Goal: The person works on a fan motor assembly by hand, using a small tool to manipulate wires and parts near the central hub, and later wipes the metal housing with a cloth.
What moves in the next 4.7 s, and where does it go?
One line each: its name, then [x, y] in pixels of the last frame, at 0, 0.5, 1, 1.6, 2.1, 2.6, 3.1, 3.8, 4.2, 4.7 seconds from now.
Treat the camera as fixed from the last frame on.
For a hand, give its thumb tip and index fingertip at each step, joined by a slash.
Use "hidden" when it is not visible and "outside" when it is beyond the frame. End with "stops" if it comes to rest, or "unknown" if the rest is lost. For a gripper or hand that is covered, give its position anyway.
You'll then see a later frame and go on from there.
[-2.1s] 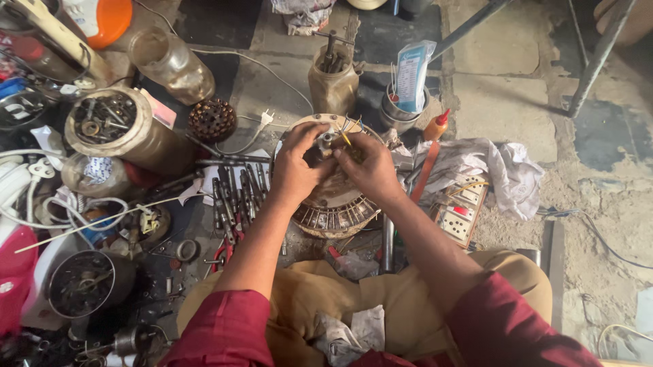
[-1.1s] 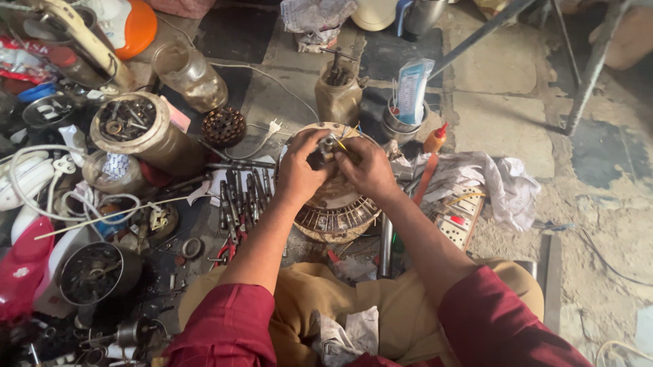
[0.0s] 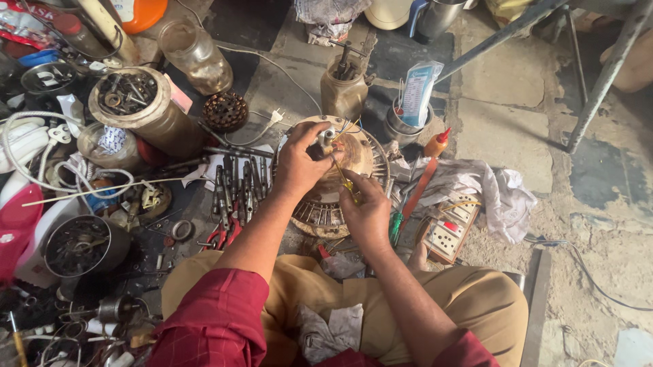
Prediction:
small yellow screwdriver: [346, 181] [347, 181] [346, 180] [347, 175] [345, 169] [345, 170] [342, 165] [352, 141] [355, 138] [375, 114]
right hand: [342, 191]/[346, 170] [344, 184]/[346, 169] [343, 186]/[346, 170] [349, 168]/[346, 169] [348, 165]/[345, 168] [349, 166]/[343, 172] [338, 170]/[345, 164] [343, 142]/[340, 151] [338, 140]/[338, 147] [353, 125]/[358, 125]

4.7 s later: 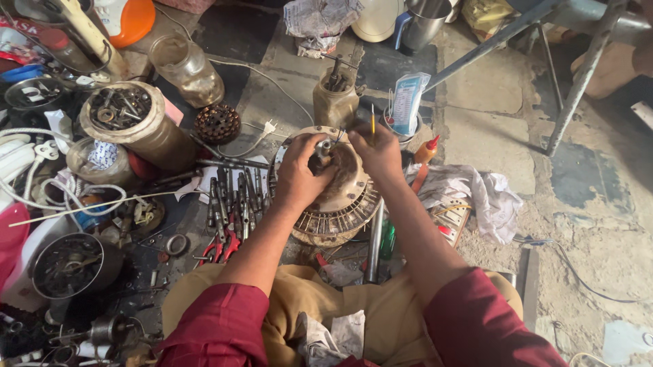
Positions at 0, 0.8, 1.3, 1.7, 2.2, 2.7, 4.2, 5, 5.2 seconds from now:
small yellow screwdriver: [372, 124] [356, 160] [346, 162] [354, 159] [348, 162] [354, 159] [347, 188] [347, 193] [346, 186]
left hand: [333, 167]/[324, 134] [324, 176]/[328, 138] [328, 175]/[330, 138] [316, 174]/[315, 124] [321, 181]/[317, 177] [323, 170]/[319, 137] [329, 169]/[321, 139] stops
right hand: [351, 136]/[355, 135] [339, 170]/[336, 161] [338, 170]/[342, 161] [336, 175]/[339, 172] [332, 178]/[333, 171] [336, 166]/[338, 162] [344, 195]/[346, 173] [343, 198]/[345, 175] [348, 192]/[346, 178]

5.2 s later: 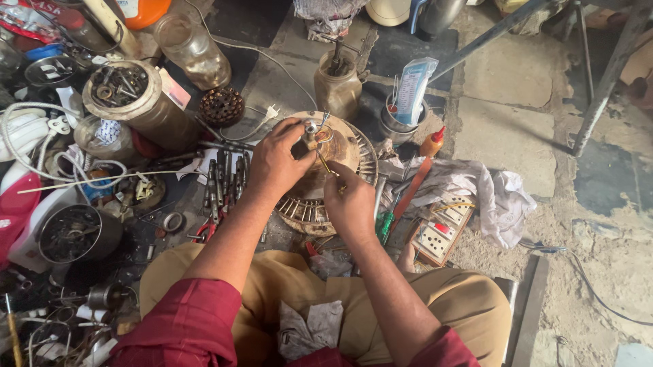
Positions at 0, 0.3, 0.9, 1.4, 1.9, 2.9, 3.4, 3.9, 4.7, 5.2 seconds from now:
small yellow screwdriver: [330, 171] [327, 168] [330, 172] [327, 169] [330, 173] [342, 140] [342, 138] [348, 139] [353, 142] [345, 142]
left hand: [314, 151]/[306, 124] [313, 153]/[305, 125] [314, 155]/[306, 124] [316, 155]/[307, 125] [313, 155]/[307, 125] [311, 156]/[309, 126] [309, 156]/[310, 125] [308, 156]/[311, 126] [307, 157]/[310, 124] [311, 165]/[303, 158]
right hand: [330, 177]/[331, 163] [332, 177]/[334, 167] [327, 174]/[331, 165] [333, 174]/[336, 166] [328, 176]/[331, 162] [326, 150]/[328, 144] [326, 146]/[327, 142] [324, 144]/[330, 139] [327, 147]/[336, 144] [321, 153]/[330, 147]

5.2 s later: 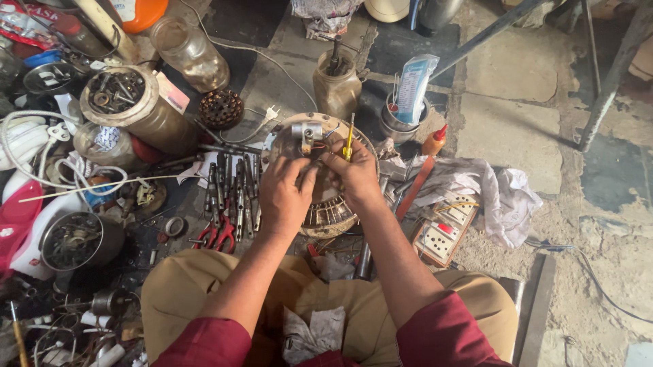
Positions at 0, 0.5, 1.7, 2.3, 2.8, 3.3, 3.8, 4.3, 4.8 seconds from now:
left hand: [315, 169]/[307, 161] [311, 164]/[310, 165] [306, 159]/[305, 126] [301, 159]/[304, 126] [303, 160]/[303, 127] [302, 159]/[302, 127] [302, 155]/[301, 123] [298, 156]/[306, 122] [296, 157]/[302, 122]

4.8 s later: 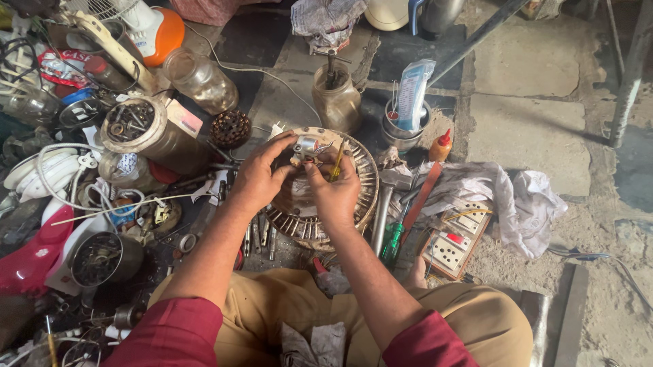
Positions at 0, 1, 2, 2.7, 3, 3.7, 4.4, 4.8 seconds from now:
left hand: [291, 170]/[295, 136] [298, 173]/[286, 144] [303, 177]/[294, 175] [308, 184]/[304, 181] [286, 175]/[280, 163] [295, 167]/[290, 156] stops

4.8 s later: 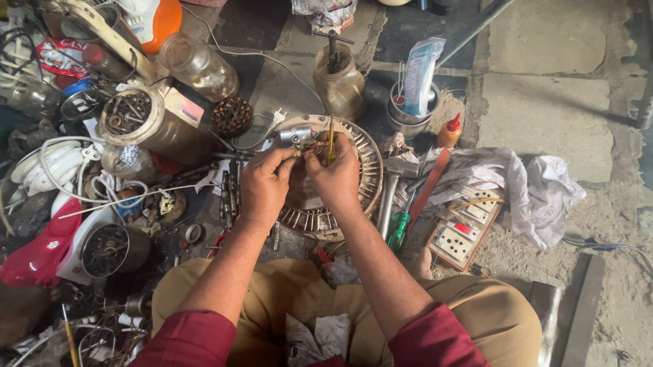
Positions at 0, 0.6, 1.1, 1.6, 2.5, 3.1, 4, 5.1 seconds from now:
left hand: [294, 159]/[292, 151] [296, 160]/[293, 152] [295, 160]/[292, 152] [297, 161]/[292, 153] [298, 162]/[292, 154] [294, 167]/[287, 151] [294, 180]/[289, 180] [293, 160]/[290, 150]
right hand: [308, 154]/[320, 140] [307, 155]/[320, 142] [308, 156]/[320, 142] [310, 157]/[322, 137] [310, 156]/[323, 139] [316, 159]/[327, 135] [319, 160]/[328, 143] [312, 152]/[324, 140]

